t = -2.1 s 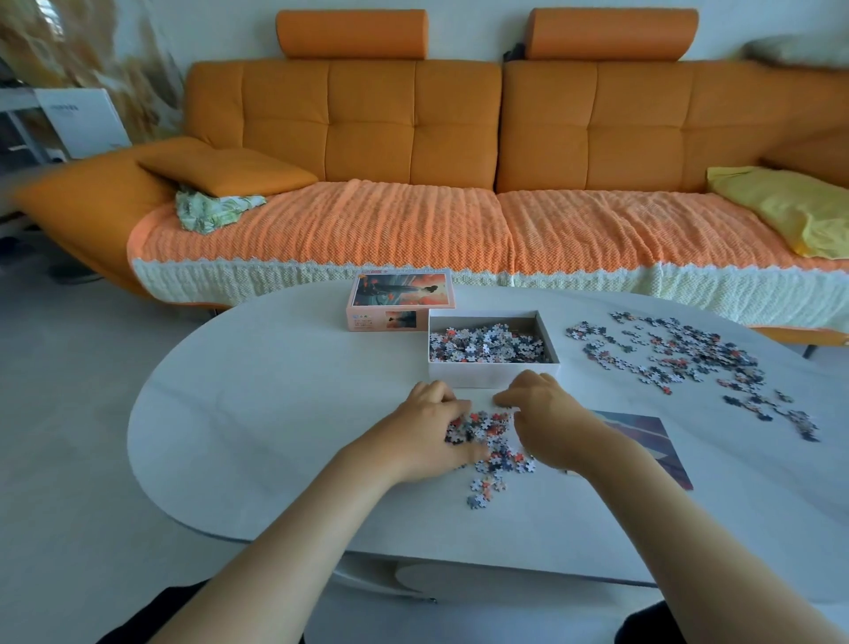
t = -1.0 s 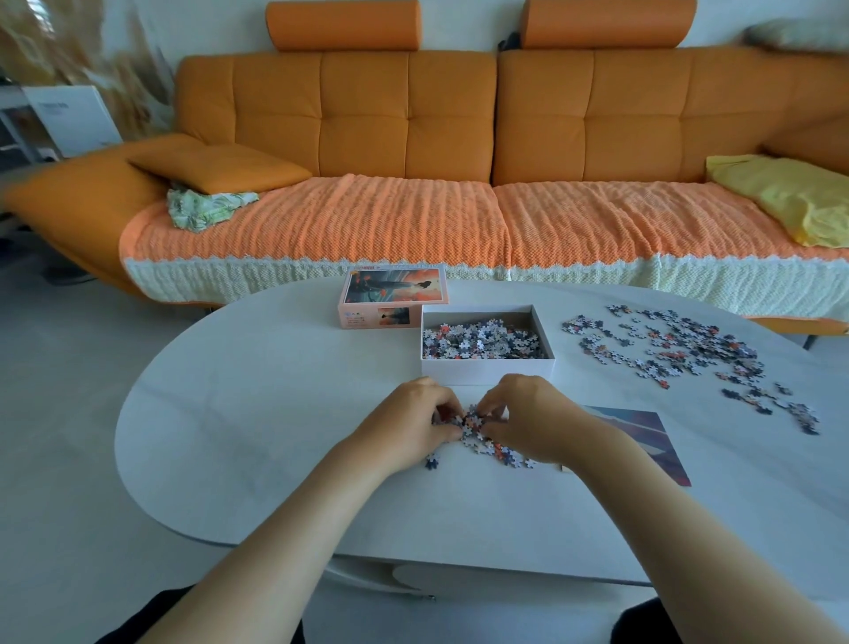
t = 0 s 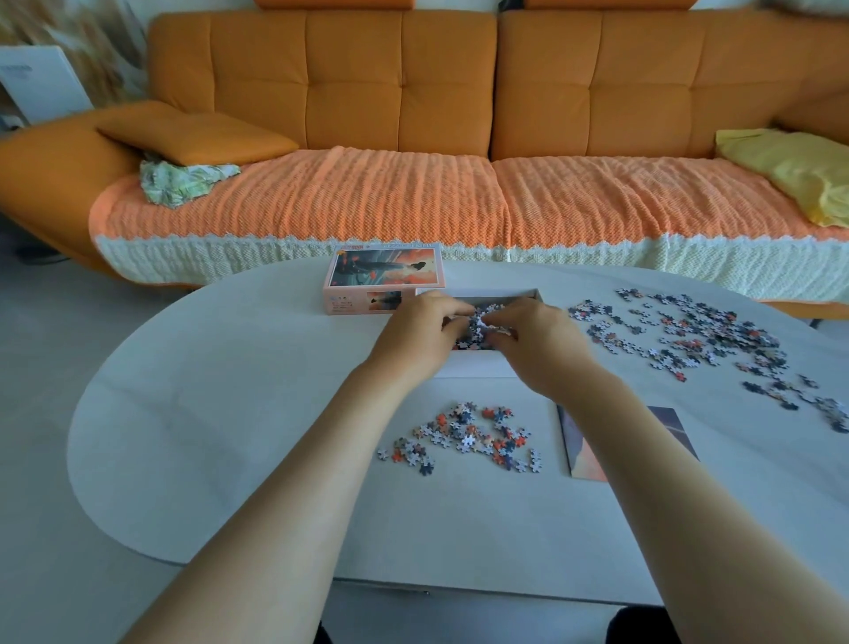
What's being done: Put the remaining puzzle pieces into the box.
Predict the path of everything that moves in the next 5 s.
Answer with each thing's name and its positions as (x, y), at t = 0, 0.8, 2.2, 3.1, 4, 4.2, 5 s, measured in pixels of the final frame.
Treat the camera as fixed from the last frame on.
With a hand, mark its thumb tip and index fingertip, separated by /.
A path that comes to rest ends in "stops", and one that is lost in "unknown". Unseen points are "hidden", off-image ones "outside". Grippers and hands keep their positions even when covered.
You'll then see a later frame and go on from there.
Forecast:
small pile of puzzle pieces: (478, 325) (462, 439) (457, 434) (480, 330) (463, 431) stops
left hand: (465, 318)/(477, 307) (427, 436)/(424, 402) (444, 455)/(456, 404) (462, 335)/(471, 330) (473, 364)/(471, 331) (469, 358)/(469, 308) (427, 442)/(445, 406)
right hand: (489, 328)/(480, 319) (461, 412)/(445, 388) (466, 460)/(464, 398) (500, 333)/(495, 331) (473, 359)/(467, 331) (484, 349)/(477, 328) (502, 414)/(471, 395)

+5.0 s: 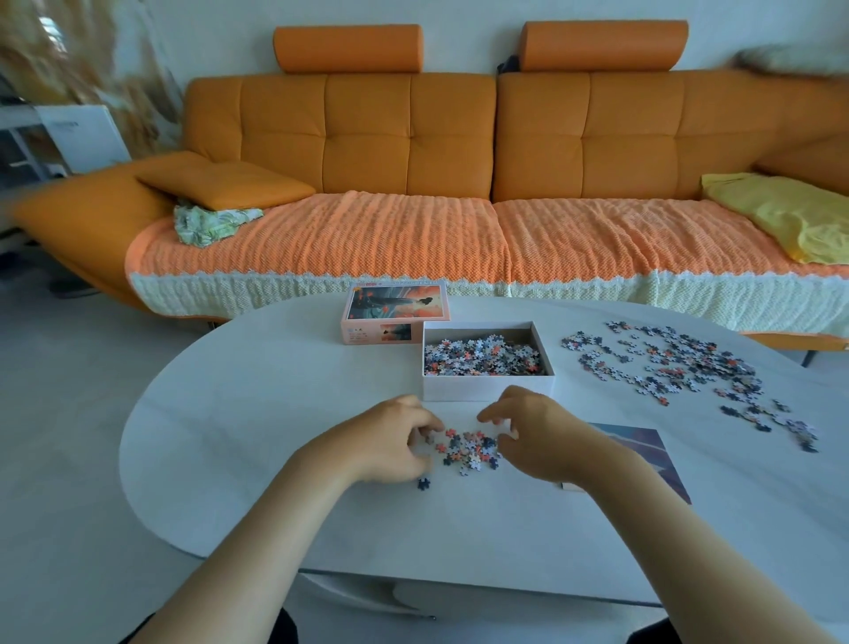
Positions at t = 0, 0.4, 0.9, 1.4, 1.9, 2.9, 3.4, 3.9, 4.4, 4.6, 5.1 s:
small pile of puzzle pieces: (464, 450) (467, 449) (465, 446) (468, 449) (466, 448) (483, 352) (461, 450) (462, 457) (460, 450) (459, 450) (462, 442)
left hand: (434, 456)/(450, 425) (451, 456)/(456, 417) (463, 461)/(466, 434) (445, 440)/(438, 441) (466, 458)/(471, 438) (472, 345)/(483, 348) (450, 369)/(465, 341) (453, 452)/(462, 430) (454, 461)/(464, 438) (454, 462)/(457, 434) (462, 452)/(459, 426)
right hand: (500, 432)/(473, 415) (504, 433)/(473, 421) (467, 465)/(461, 422) (477, 467)/(468, 417) (470, 469)/(472, 455) (497, 348)/(496, 356) (499, 363)/(480, 358) (484, 431)/(467, 442) (465, 455)/(477, 451) (465, 454)/(465, 439) (471, 438)/(471, 436)

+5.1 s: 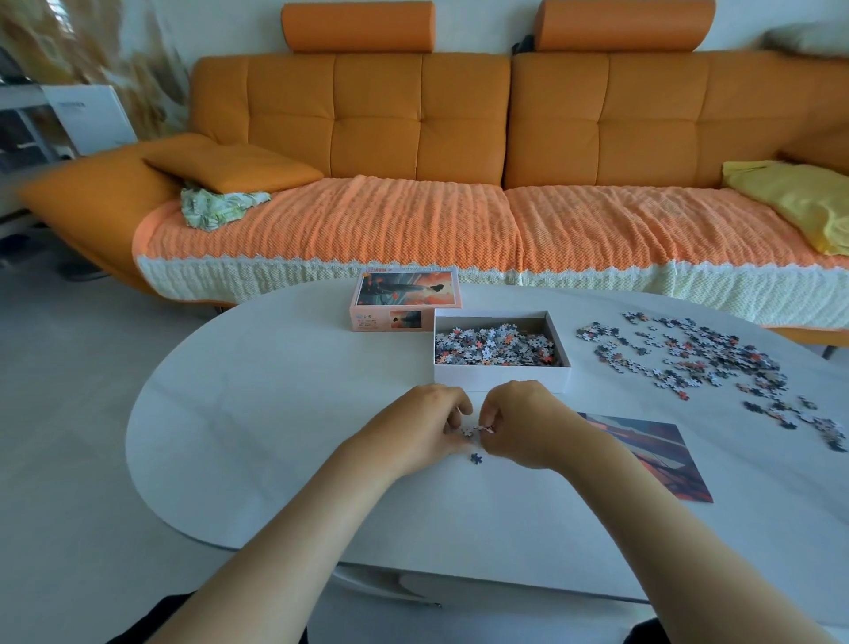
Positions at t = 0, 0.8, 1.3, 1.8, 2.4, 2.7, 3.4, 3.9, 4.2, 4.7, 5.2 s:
left hand: (474, 444)/(470, 417) (469, 430)/(473, 430) (453, 397)/(460, 403) (460, 339)/(462, 355) (440, 372)/(447, 359) (456, 456)/(459, 436) (443, 435)/(446, 433) (455, 402)/(457, 405) (461, 355)/(463, 355) (475, 343)/(484, 348) (563, 406)/(567, 405)
right hand: (483, 429)/(483, 428) (490, 389)/(476, 385) (500, 404)/(484, 409) (510, 353)/(491, 358) (500, 433)/(494, 436) (494, 446)/(494, 443) (481, 440)/(481, 438) (479, 452)/(472, 453) (495, 419)/(490, 425) (521, 340)/(508, 339) (606, 409)/(589, 403)

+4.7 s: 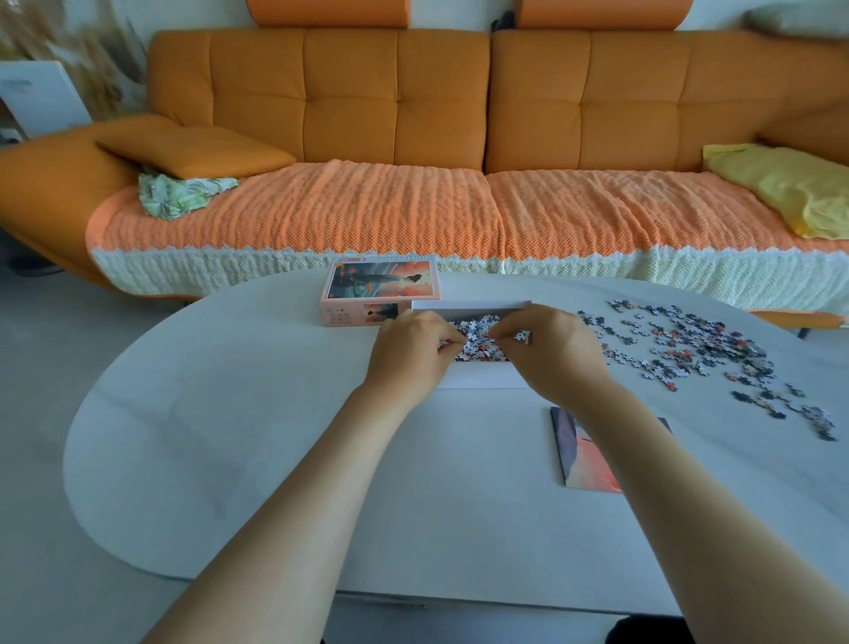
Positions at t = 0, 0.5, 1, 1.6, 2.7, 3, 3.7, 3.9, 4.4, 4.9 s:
large pile of puzzle pieces: (687, 351) (687, 351) (687, 351) (687, 351) (676, 357) (673, 388) (580, 444) (511, 441) (473, 440) (473, 440)
puzzle reference picture sheet: (614, 453) (614, 453) (532, 473) (287, 480) stops
left hand: (454, 338)/(464, 343) (549, 404)/(553, 402) (527, 445)/(498, 424) (681, 380)/(668, 354) (666, 336)/(638, 306) (696, 378)/(674, 337) (599, 458)/(589, 417) (527, 452)/(522, 416) (454, 393)/(471, 375) (432, 374)/(451, 347)
right hand: (503, 334)/(489, 333) (593, 405)/(576, 399) (540, 462)/(512, 450) (757, 406)/(747, 374) (715, 353)/(712, 320) (686, 375)/(669, 338) (596, 442)/(583, 424) (526, 441)/(512, 423) (507, 384)/(475, 377) (515, 373)/(485, 357)

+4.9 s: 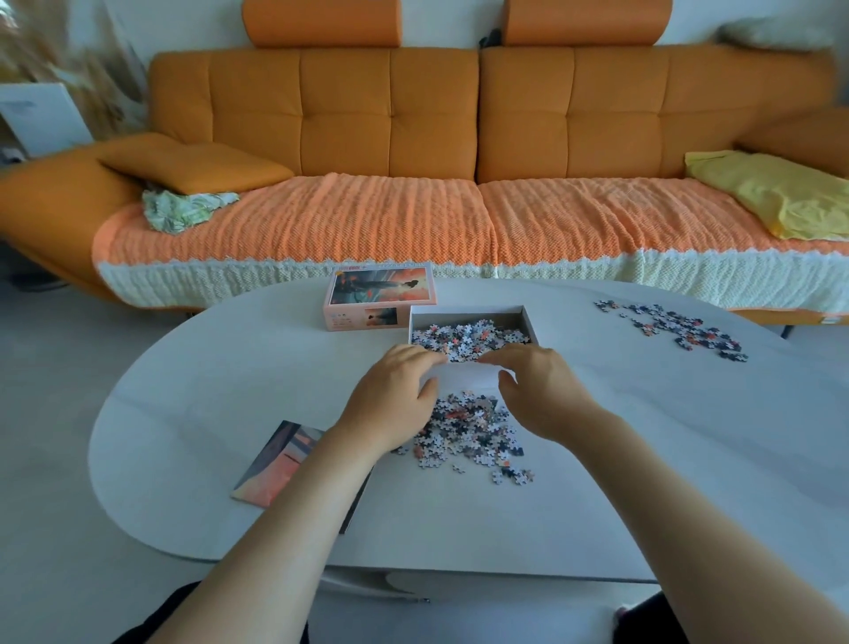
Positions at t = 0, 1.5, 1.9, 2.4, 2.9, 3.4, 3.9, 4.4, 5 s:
large pile of puzzle pieces: (466, 430) (468, 347) (463, 431) (474, 433) (470, 424) (471, 404) (470, 350) (472, 438) (457, 443)
left hand: (430, 370)/(446, 346) (453, 339)/(463, 333) (447, 357)/(447, 345) (471, 450)/(473, 403) (464, 434)/(473, 399) (458, 395)/(466, 393) (461, 335)/(472, 320) (422, 386)/(436, 374) (414, 443)/(429, 421)
right hand: (506, 368)/(479, 355) (489, 344)/(469, 330) (496, 372)/(474, 374) (479, 442)/(467, 408) (472, 438)/(473, 407) (483, 396)/(473, 394) (489, 344)/(465, 336) (465, 380)/(443, 379) (481, 414)/(448, 405)

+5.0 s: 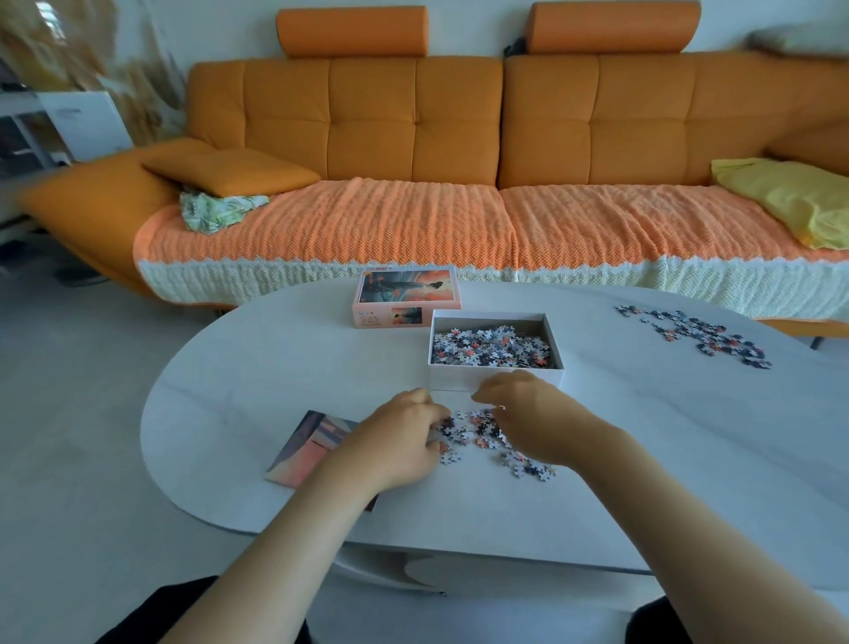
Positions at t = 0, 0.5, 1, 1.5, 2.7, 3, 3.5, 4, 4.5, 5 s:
large pile of puzzle pieces: (480, 436) (500, 441) (492, 430) (479, 410) (499, 346) (494, 427) (488, 435) (488, 430) stops
left hand: (439, 435)/(453, 415) (433, 436)/(455, 411) (477, 451)/(478, 409) (473, 416)/(475, 404) (469, 343)/(487, 336) (472, 404)/(489, 403) (463, 462)/(469, 407) (454, 426)/(463, 398) (470, 428)/(471, 384) (484, 443)/(483, 397)
right hand: (504, 409)/(472, 401) (537, 468)/(516, 404) (491, 460)/(503, 405) (490, 421)/(486, 408) (514, 345)/(503, 352) (511, 399)/(475, 396) (510, 456)/(498, 402) (512, 430)/(507, 396) (523, 435)/(514, 409) (501, 452)/(496, 401)

